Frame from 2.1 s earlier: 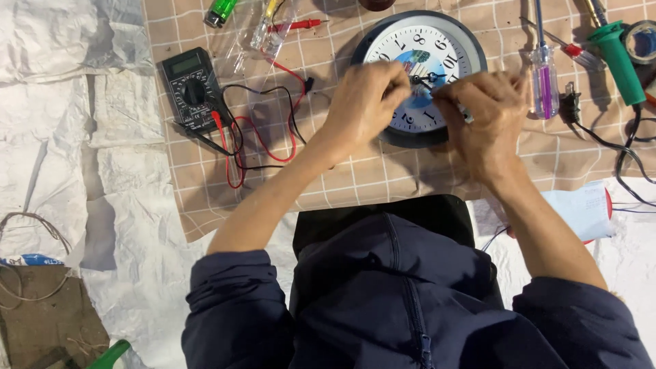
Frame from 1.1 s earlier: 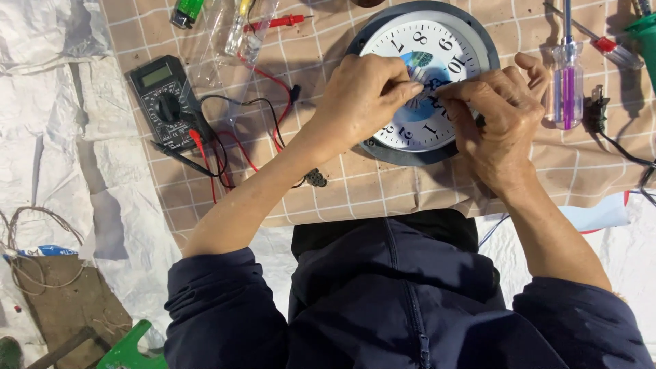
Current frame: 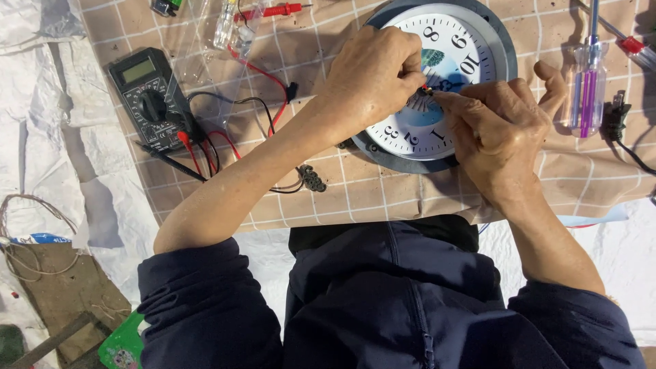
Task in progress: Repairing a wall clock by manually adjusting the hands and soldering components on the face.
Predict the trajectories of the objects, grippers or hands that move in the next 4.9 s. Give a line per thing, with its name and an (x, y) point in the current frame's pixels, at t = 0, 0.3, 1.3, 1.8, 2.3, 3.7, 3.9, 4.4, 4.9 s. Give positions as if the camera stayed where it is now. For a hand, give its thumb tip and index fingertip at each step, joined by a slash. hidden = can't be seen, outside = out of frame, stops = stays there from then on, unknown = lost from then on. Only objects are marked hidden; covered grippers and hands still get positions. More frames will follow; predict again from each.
thin red second hand: (428, 92) (426, 90) (423, 90) hidden hidden (415, 90) (421, 97) stops
left hand: (420, 75)/(405, 87) (419, 74)/(404, 83) (405, 70)/(399, 81) (408, 70)/(404, 78) (405, 79)/(405, 66) (386, 100)/(390, 105) (391, 115)/(397, 120) (380, 120)/(393, 125) (380, 114)/(398, 122)
right hand: (455, 95)/(437, 95) (448, 94)/(433, 92) (441, 87)/(430, 90) (453, 82)/(423, 90) (420, 84)/(436, 91) (459, 117)/(431, 97) (440, 107)/(431, 92) (438, 102)/(434, 97) (436, 94)/(433, 92)

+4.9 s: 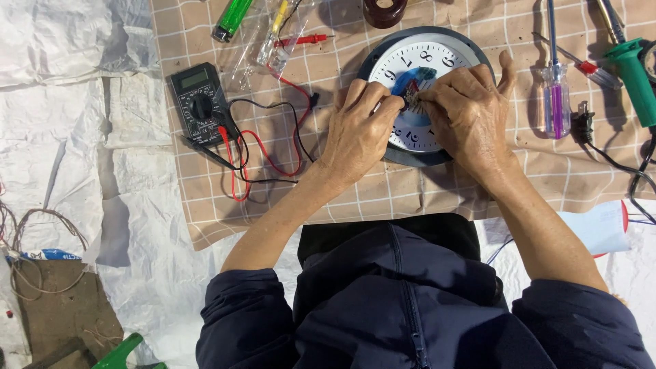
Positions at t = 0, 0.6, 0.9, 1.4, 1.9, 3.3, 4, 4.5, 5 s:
thin red second hand: (415, 95) (426, 99) (434, 102) (437, 102) (437, 100) (434, 96) (433, 104) hidden hidden
black ornate minute hand: hidden (440, 112) (440, 112) (445, 110) (442, 111) (430, 116) (428, 117) (427, 107) (424, 106)
left hand: (382, 103)/(396, 106) (391, 96)/(407, 95) (395, 103)/(427, 86) (388, 109)/(432, 85) (399, 89)/(436, 88) (396, 72)/(441, 91) (399, 99)/(432, 82) (407, 103)/(419, 86) (416, 100)/(419, 94)
right hand: (427, 96)/(424, 94) (532, 96)/(531, 93) (551, 120)/(548, 119) (553, 120)/(548, 122) (547, 117)/(545, 123) (565, 120)/(555, 117) (468, 144)/(458, 131) (425, 145)/(427, 119) (419, 143)/(420, 114)

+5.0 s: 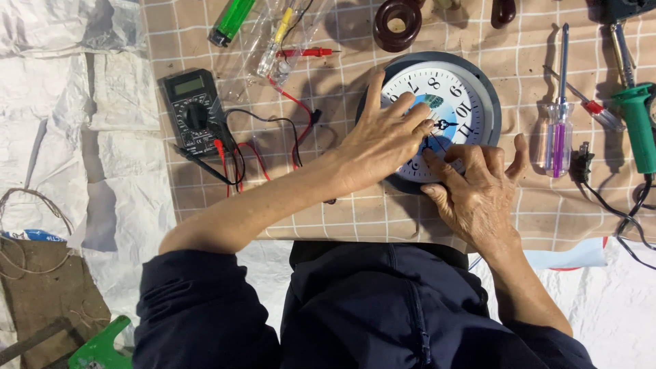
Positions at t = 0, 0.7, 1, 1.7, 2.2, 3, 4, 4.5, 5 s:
thin red second hand: hidden hidden (428, 128) (428, 129) (437, 138) stops
left hand: (420, 134)/(422, 126) (408, 137)/(426, 123) (388, 134)/(432, 122) (394, 137)/(428, 131) (390, 133)/(435, 120) (396, 132)/(439, 130) (400, 263)/(417, 258) (392, 255)/(405, 251) (393, 255)/(414, 250)
right hand: (419, 186)/(423, 153) (423, 185)/(430, 142) (419, 187)/(428, 144) (418, 179)/(429, 150) (470, 166)/(473, 152) (516, 190)/(507, 181) (405, 263)/(415, 271) (403, 226)/(419, 243) (395, 233)/(408, 245)

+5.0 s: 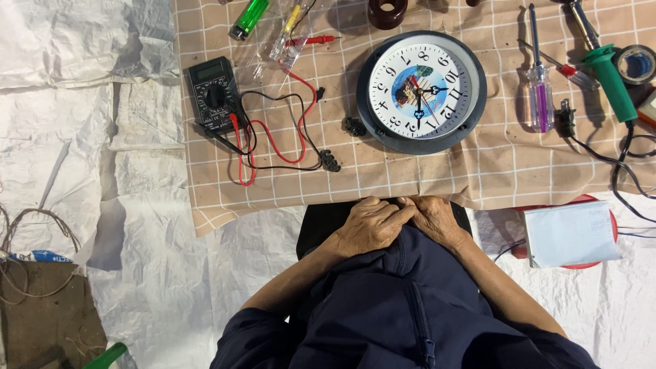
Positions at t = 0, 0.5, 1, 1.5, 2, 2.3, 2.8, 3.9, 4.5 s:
clear plastic bag with yellow tool: (287, 30) (287, 30) (287, 30) (287, 30) (294, 20) (295, 19) (292, 15) (262, 1) outside
left hand: (400, 215)/(420, 205) (399, 212)/(418, 205) (349, 181)/(361, 178) (227, 29)/(231, 16) (293, 48)/(280, 39) (286, 43)/(278, 41) (277, 38)/(270, 37) (251, 21)/(248, 16) (275, 13)/(273, 10)

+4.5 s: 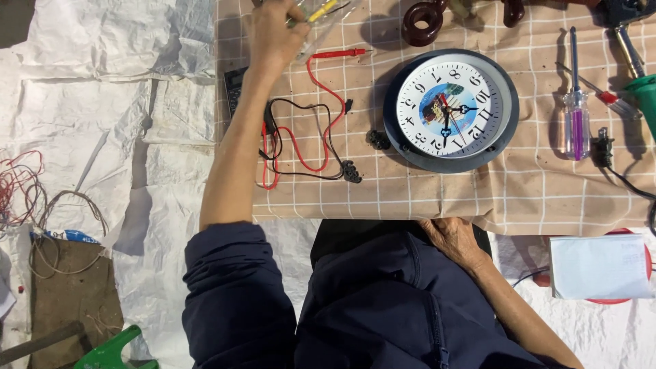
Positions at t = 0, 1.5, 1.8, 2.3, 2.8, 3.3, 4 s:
clear plastic bag with yellow tool: (321, 13) (338, 16) stops
green-handled soldering iron: (645, 92) (645, 92) (645, 92) (645, 92) (645, 92) (645, 92) outside
right hand: (421, 221)/(440, 235) (424, 221)/(442, 234) (423, 222)/(440, 236) (421, 222)/(430, 228) (414, 227)/(441, 240) (518, 269)/(509, 264) outside

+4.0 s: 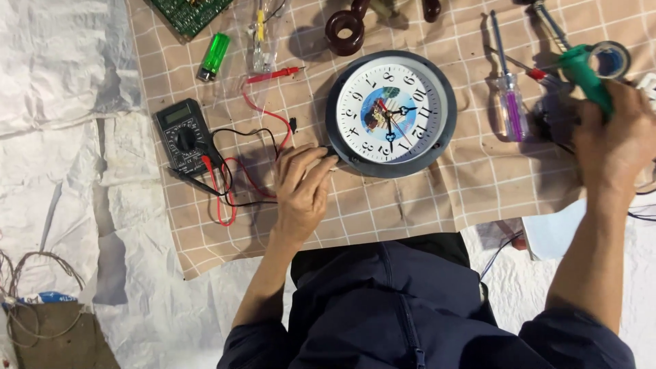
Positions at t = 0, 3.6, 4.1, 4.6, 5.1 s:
green-handled soldering iron: (580, 70) (522, 137) (499, 125) stops
left hand: (326, 166)/(333, 157) (355, 121)/(384, 105) stops
right hand: (591, 108)/(600, 81) (565, 142)/(559, 148) (554, 112)/(547, 108) (555, 114)/(547, 103) (552, 115)/(541, 107)

